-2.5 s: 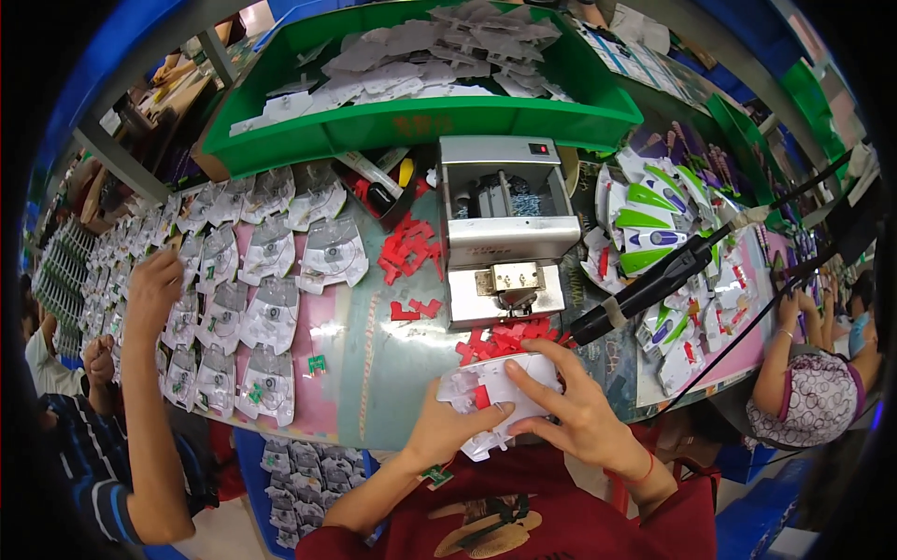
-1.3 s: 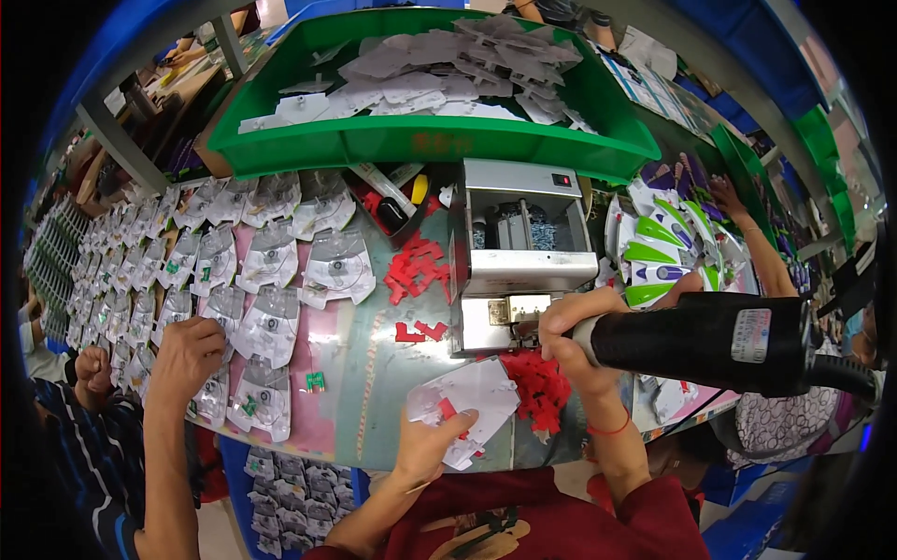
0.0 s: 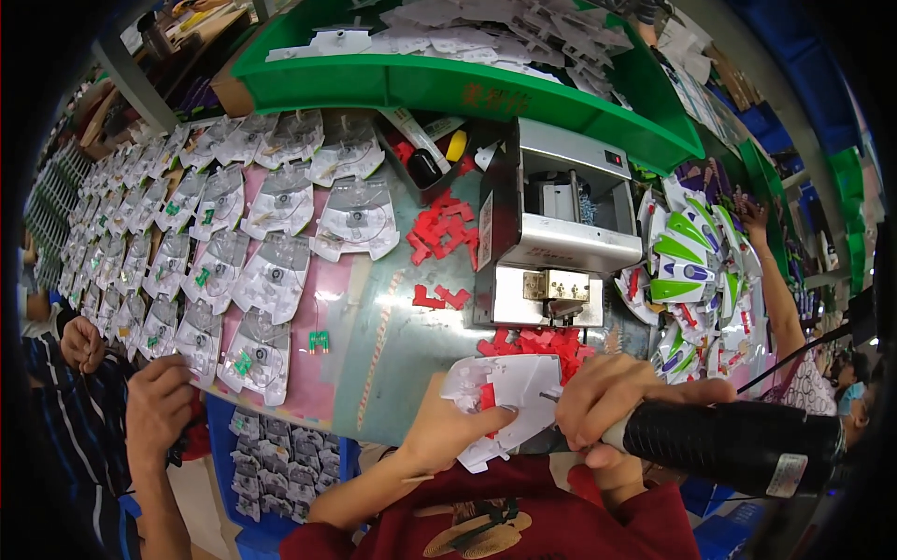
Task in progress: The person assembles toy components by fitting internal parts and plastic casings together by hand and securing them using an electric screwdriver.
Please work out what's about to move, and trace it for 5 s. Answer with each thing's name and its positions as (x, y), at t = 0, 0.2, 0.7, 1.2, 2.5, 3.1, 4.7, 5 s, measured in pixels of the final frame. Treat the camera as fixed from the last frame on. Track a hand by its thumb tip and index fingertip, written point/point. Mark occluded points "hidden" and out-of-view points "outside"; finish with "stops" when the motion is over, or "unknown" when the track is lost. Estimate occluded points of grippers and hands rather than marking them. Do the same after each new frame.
black electric screwdriver: (722, 442) (727, 406) (714, 288) (707, 390) (702, 400) (698, 468) (683, 319) (683, 319)
white and green toy casing: (499, 406) (497, 394) (510, 403) (517, 412) (498, 386) (511, 394) (591, 450) (761, 334)
left hand: (511, 417)/(511, 383) (509, 409)/(510, 380) (517, 410)/(518, 379) (531, 427)/(530, 393) (511, 397)/(507, 365) (522, 400)/(520, 377) (567, 469)/(606, 416) (529, 416)/(540, 361)
right hand: (567, 459)/(727, 386) (603, 424)/(631, 395) (577, 334)/(582, 327) (557, 429)/(692, 329) (562, 464)/(649, 386) (551, 481)/(713, 405) (662, 437)/(643, 415) (769, 353)/(764, 345)

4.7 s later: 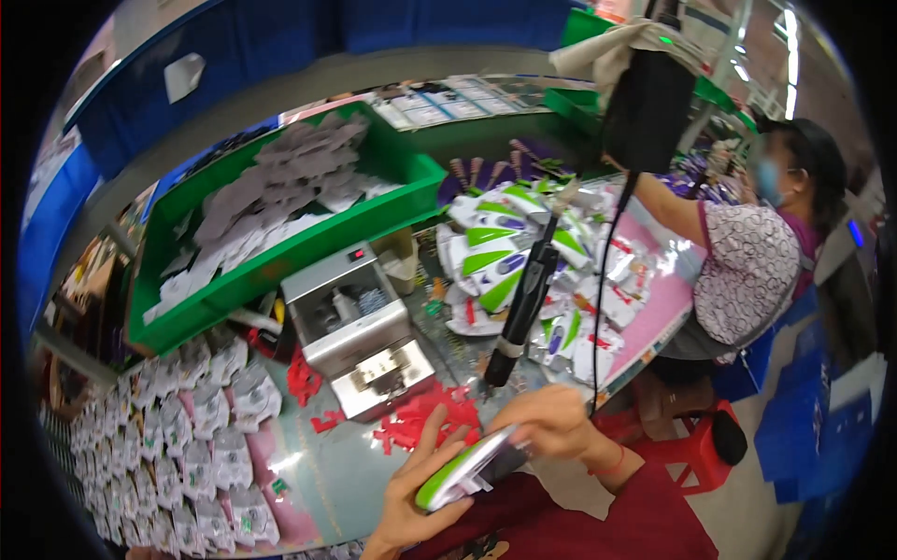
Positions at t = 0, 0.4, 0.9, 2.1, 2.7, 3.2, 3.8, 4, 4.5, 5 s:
white and green toy casing: (467, 469) (655, 240) hidden hidden hidden hidden hidden hidden hidden hidden
white and green toy casing: (252, 515) (252, 515) (252, 515) (275, 525) (346, 465) (351, 468) (362, 468) (354, 470) (305, 481) (316, 480)
red plastic lever piece: hidden (419, 486) (419, 486) (419, 486) hidden hidden hidden hidden (414, 485) (399, 474)
left hand: (465, 491)/(458, 439) (417, 466)/(407, 422) (365, 467)/(364, 442) (304, 550)/(293, 535) (394, 494)/(368, 473) (406, 504)/(395, 491) (393, 501)/(382, 482) (388, 496)/(373, 478) (325, 504)/(312, 479) (342, 500)/(323, 483)
right hand: (527, 427)/(511, 416) (675, 248)/(666, 245) (697, 247)/(695, 229) (417, 485)/(382, 492) (393, 503)/(363, 492) (409, 517)/(381, 510) (418, 528)/(401, 526) (418, 529)/(401, 528) (434, 491)/(417, 484) (416, 488)/(401, 479)

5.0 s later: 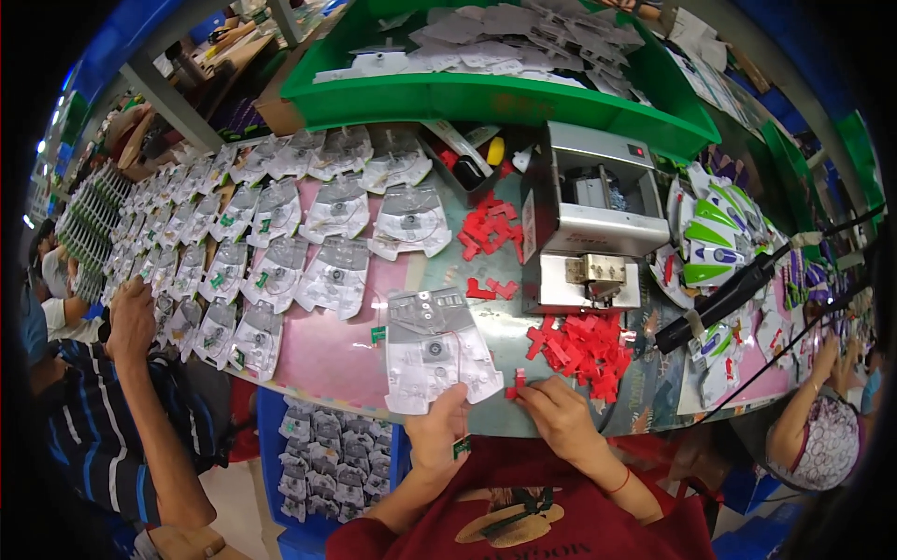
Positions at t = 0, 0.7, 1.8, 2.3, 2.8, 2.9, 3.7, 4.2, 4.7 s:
white and green toy casing: (436, 351) (458, 366) (438, 391) (450, 427) (513, 439) (526, 441) (539, 429) (518, 377) (507, 362)
red plastic lever piece: (517, 384) (477, 373) (446, 399) (453, 441) (501, 450) (514, 454) (524, 439) (504, 387) (496, 375)
small red L-shaped piece: (478, 290) (478, 290) (478, 290) (473, 283) (513, 433) (528, 430) (539, 415) (511, 357) (500, 345)
left hand: (459, 388)/(442, 358) (481, 402)/(474, 386) (445, 422)/(440, 407) (431, 441)/(430, 413) (492, 446)/(515, 408) (504, 450)/(526, 417) (514, 431)/(518, 414) (488, 385)/(497, 353) (483, 374)/(485, 343)
right hand: (527, 407)/(522, 391) (515, 402)/(494, 384) (471, 434)/(456, 417) (491, 310)/(480, 299) (524, 423)/(516, 419) (528, 423)/(523, 421) (536, 409)/(532, 404) (593, 120)/(575, 96) (640, 111)/(645, 105)

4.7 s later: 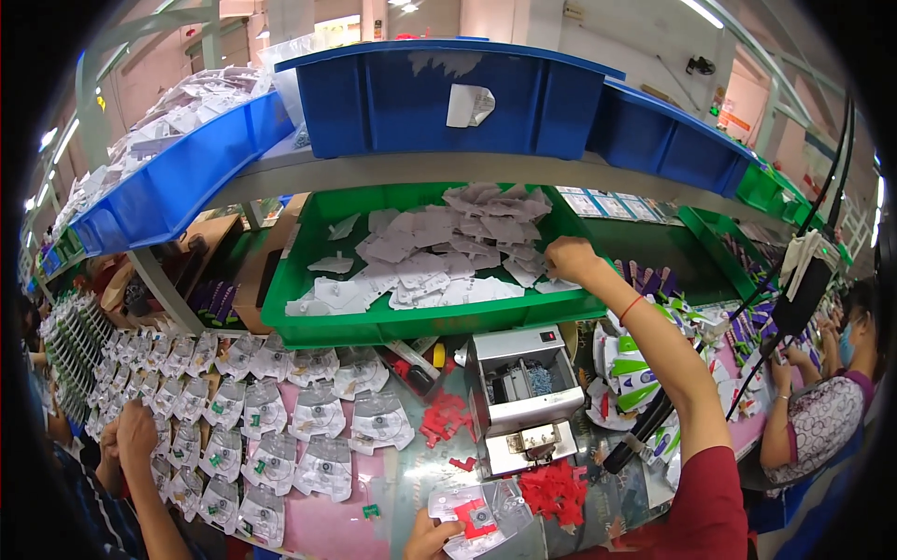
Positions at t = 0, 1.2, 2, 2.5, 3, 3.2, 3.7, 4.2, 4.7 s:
white and green toy casing: (479, 517) (483, 517) (535, 518) (543, 518) (542, 523) (537, 529) (529, 528) (525, 530) (548, 540)
red plastic lever piece: (472, 528) (485, 525) (535, 529) (543, 531) (539, 536) (534, 540) (528, 535) (518, 532) (536, 551)
small red L-shaped piece: (469, 505) (471, 505) (521, 507) (528, 509) (527, 513) (523, 521) (521, 522) hidden hidden
white plastic cover plate: hidden (512, 500) (567, 498) (574, 501) (568, 511) (559, 518) (545, 518) (538, 517) (561, 540)
left hand: (461, 530)/(458, 506) (471, 522)/(478, 505) (525, 525)/(532, 498) (533, 528)/(541, 509) (532, 532)/(538, 510) (528, 538)/(533, 514) (525, 539)/(524, 502) (539, 534)/(527, 508) (553, 554)/(543, 503)
right hand: (552, 274)/(556, 266) (538, 475)/(530, 471) (593, 486)/(583, 481) (595, 496)/(592, 491) (589, 516)/(573, 492) (578, 543)/(553, 492) (557, 550)/(544, 489) (554, 545)/(545, 495) (560, 535)/(569, 521)

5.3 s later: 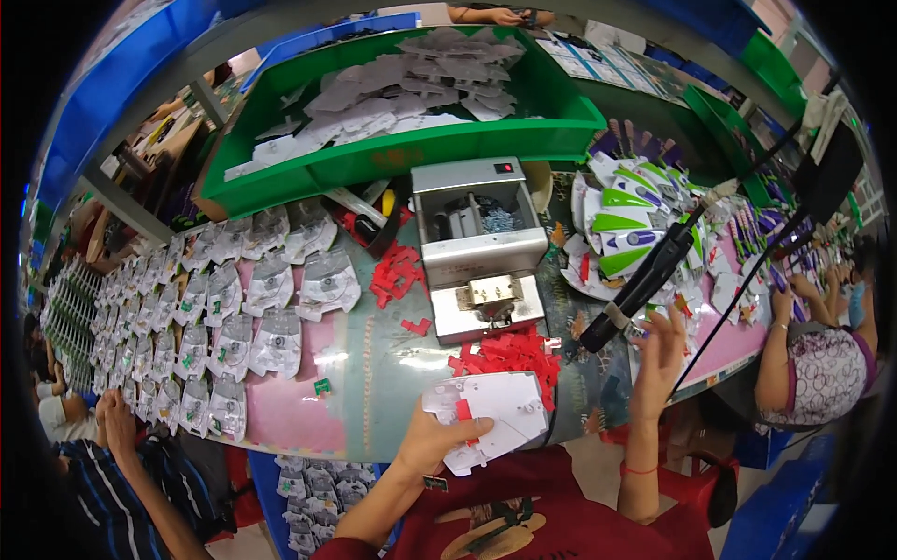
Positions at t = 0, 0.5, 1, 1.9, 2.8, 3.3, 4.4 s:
black electric screwdriver: (641, 284) (612, 257) (575, 243) (551, 343) (562, 235) (564, 320) (589, 268)
white and green toy casing: (486, 417) (466, 411) (452, 390) (463, 399) (482, 401) (490, 407) (476, 395)
red plastic lever piece: (467, 420) (453, 418) (443, 401) (456, 402) (471, 403) (482, 409) (466, 399)
white plastic cover plate: (506, 410) (485, 404) (469, 379) (480, 386) (498, 391) (508, 401) (490, 385)
left hand: (491, 426)/(488, 394) (472, 419)/(462, 386) (460, 399)/(449, 370) (474, 404)/(466, 376) (487, 407)/(485, 381) (499, 417)/(496, 386) (483, 402)/(479, 371)
right hand: (651, 337)/(672, 308) (584, 300)/(585, 278) (490, 311)/(492, 292) (492, 406)/(521, 310) (495, 299)/(501, 293) (502, 404)/(490, 359) (507, 313)/(515, 299)

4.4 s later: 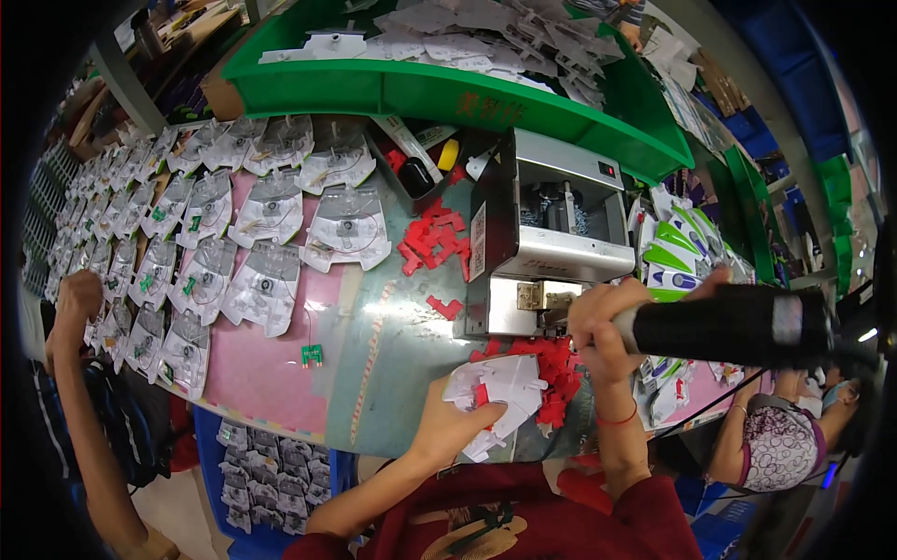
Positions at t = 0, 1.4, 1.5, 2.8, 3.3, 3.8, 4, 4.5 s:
black electric screwdriver: (722, 328) (714, 331) (711, 325) (681, 328) stops
white and green toy casing: (495, 400) (500, 397) (503, 400) (734, 334) hidden hidden hidden hidden
white and green toy casing: (346, 230) (346, 230) (346, 230) (346, 230) (346, 230) (346, 230) (345, 235) (448, 382)
white plastic cover plate: (513, 392) (521, 389) (524, 392) (734, 334) hidden hidden hidden hidden
left hand: (503, 410)/(501, 374) (515, 416)/(513, 379) (514, 419)/(514, 377) (518, 430)/(523, 375) (409, 351)/(414, 326) (359, 251)/(369, 252) (365, 269)/(366, 263) (481, 419)/(463, 382)
right hand: (591, 334)/(602, 320) (649, 367)/(644, 367) (650, 354)/(646, 356) (737, 354)/(733, 347) (760, 411)/(769, 400) (602, 463)/(601, 469) (583, 459)/(572, 466) (485, 451)/(482, 437)

